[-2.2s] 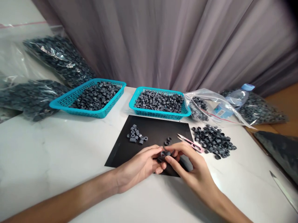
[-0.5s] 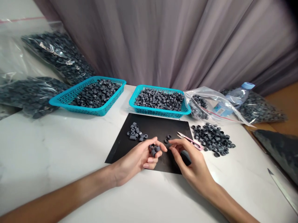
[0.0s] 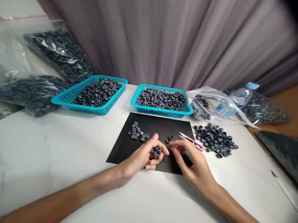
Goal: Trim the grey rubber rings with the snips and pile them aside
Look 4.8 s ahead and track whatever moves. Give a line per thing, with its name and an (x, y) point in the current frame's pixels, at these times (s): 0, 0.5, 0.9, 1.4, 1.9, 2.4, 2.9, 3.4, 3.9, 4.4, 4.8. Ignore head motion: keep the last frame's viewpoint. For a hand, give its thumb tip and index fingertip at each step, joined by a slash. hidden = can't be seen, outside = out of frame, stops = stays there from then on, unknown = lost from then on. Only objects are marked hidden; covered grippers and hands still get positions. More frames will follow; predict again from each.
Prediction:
handful of grey rubber rings: (156, 152) (146, 139) (140, 130) (132, 120) (161, 154) (162, 149) (163, 149) (159, 159) stops
left hand: (159, 134)/(167, 154) (133, 111)/(134, 119) (139, 124)/(133, 126) (136, 115)/(132, 124) (168, 144)/(162, 154) (166, 143)/(162, 152) (164, 142)/(159, 153) (167, 148)/(166, 154) (167, 152)/(169, 155) (166, 153)/(169, 156) (168, 151)/(170, 156)
right hand: (176, 152)/(171, 147) (175, 153)/(170, 150) (174, 154)/(169, 151) (174, 154)/(168, 151) (166, 159)/(166, 152) (170, 152)/(167, 151) (169, 151)/(167, 154) (165, 156)/(161, 161) (171, 152)/(169, 163) (170, 150)/(168, 162) (171, 149)/(169, 157)

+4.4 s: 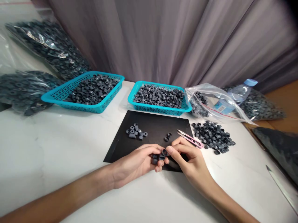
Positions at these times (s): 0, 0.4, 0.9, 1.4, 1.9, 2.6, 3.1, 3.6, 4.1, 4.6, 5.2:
handful of grey rubber rings: (158, 157) (157, 157) (155, 153) (149, 150) (114, 114) hidden hidden (142, 143) (143, 141) (143, 141) (134, 131)
left hand: (164, 151)/(168, 154) (166, 150)/(168, 154) (165, 145)/(167, 152) (159, 137)/(154, 150) (120, 108)/(124, 110) (141, 123)/(144, 130) (144, 127)/(143, 136) (150, 130)/(151, 140) (151, 131)/(156, 139) (150, 129)/(154, 135) (141, 122)/(142, 129)
right hand: (169, 149)/(167, 161) (170, 148)/(168, 155) (169, 150)/(170, 151) (168, 142)/(168, 143) (142, 141)/(140, 139) (149, 142)/(146, 139) (153, 138)/(150, 140) (152, 137)/(150, 140) (157, 128)/(156, 130) (150, 138)/(145, 136) (151, 135)/(149, 130)

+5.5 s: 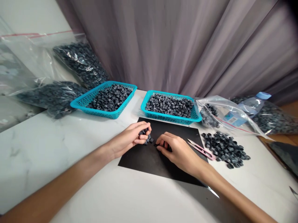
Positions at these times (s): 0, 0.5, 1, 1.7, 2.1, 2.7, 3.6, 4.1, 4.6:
handful of grey rubber rings: (143, 132) (152, 147) (153, 149) (151, 145) hidden hidden hidden (145, 139) (147, 142)
left hand: (151, 125)/(150, 131) (159, 129)/(162, 143) (157, 129)/(165, 143) (160, 133)/(160, 146) (144, 119)/(140, 128) (141, 133)/(133, 140) (146, 128)/(142, 131) (152, 132)/(150, 137) (150, 133)/(152, 141)
right hand: (160, 148)/(157, 147) (162, 142)/(161, 145) (162, 146)/(155, 145) (167, 130)/(165, 132) (155, 147)/(150, 140) (158, 138)/(154, 138) (153, 126)/(154, 129) (149, 134)/(150, 138) (150, 134)/(147, 139)

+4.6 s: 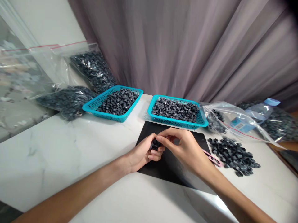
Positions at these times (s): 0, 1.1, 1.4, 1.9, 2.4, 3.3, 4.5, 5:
handful of grey rubber rings: (155, 144) (156, 147) (156, 144) (144, 127) (146, 129) (156, 138) stops
left hand: (158, 136)/(161, 144) (163, 139)/(165, 144) (163, 139)/(165, 142) (151, 121)/(152, 125) (154, 121)/(151, 129) (165, 132)/(165, 137) (163, 130)/(166, 139) (160, 128)/(168, 138)
right hand: (159, 137)/(156, 142) (165, 146)/(153, 144) (166, 145)/(152, 139) (167, 130)/(161, 128) (160, 141)/(157, 140) (166, 135)/(163, 130) (167, 133)/(161, 131) (173, 129)/(167, 127)

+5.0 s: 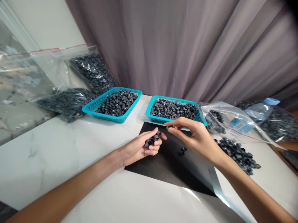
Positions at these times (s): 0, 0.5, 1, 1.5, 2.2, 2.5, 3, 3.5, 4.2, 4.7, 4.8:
handful of grey rubber rings: (153, 139) (153, 144) (134, 120) (145, 130) (151, 137) (149, 143) (150, 146) (140, 132) (151, 140) (151, 148) (153, 147)
left hand: (158, 129)/(165, 140) (160, 136)/(161, 141) (138, 113)/(140, 118) (151, 122)/(149, 132) (157, 129)/(155, 138) (156, 132)/(153, 139) (153, 136)/(155, 140) (145, 125)/(143, 130) (157, 132)/(155, 140) (156, 136)/(159, 141) (155, 136)/(160, 141)
right hand: (170, 131)/(165, 128) (161, 140)/(154, 132) (155, 146)/(152, 140) (153, 150)/(151, 150) (162, 142)/(160, 144) (157, 141)/(154, 144) (152, 143)/(147, 140) (152, 155)/(155, 147) (159, 150)/(159, 143) (155, 140)/(154, 142) (156, 139)/(154, 141)

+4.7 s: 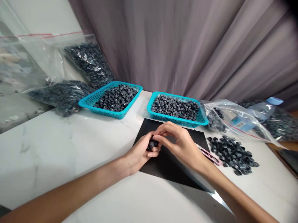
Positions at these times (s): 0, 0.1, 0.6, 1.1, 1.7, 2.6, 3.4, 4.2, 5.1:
handful of grey rubber rings: (152, 144) (154, 143) (152, 140) (152, 136) (153, 140) (150, 137) hidden hidden hidden
left hand: (157, 133)/(161, 138) (156, 133)/(161, 137) (157, 131)/(159, 136) (156, 128)/(160, 133) (158, 131)/(160, 135) (161, 124)/(152, 138) (225, 113)/(223, 112) (223, 130)/(226, 129) (190, 146)/(191, 145)
right hand: (157, 137)/(156, 138) (158, 135)/(156, 137) (163, 131)/(159, 132) (159, 149)/(160, 147) (162, 133)/(158, 135) (171, 120)/(165, 123) (192, 158)/(194, 164) (202, 147)/(198, 145) (201, 147)/(196, 143)

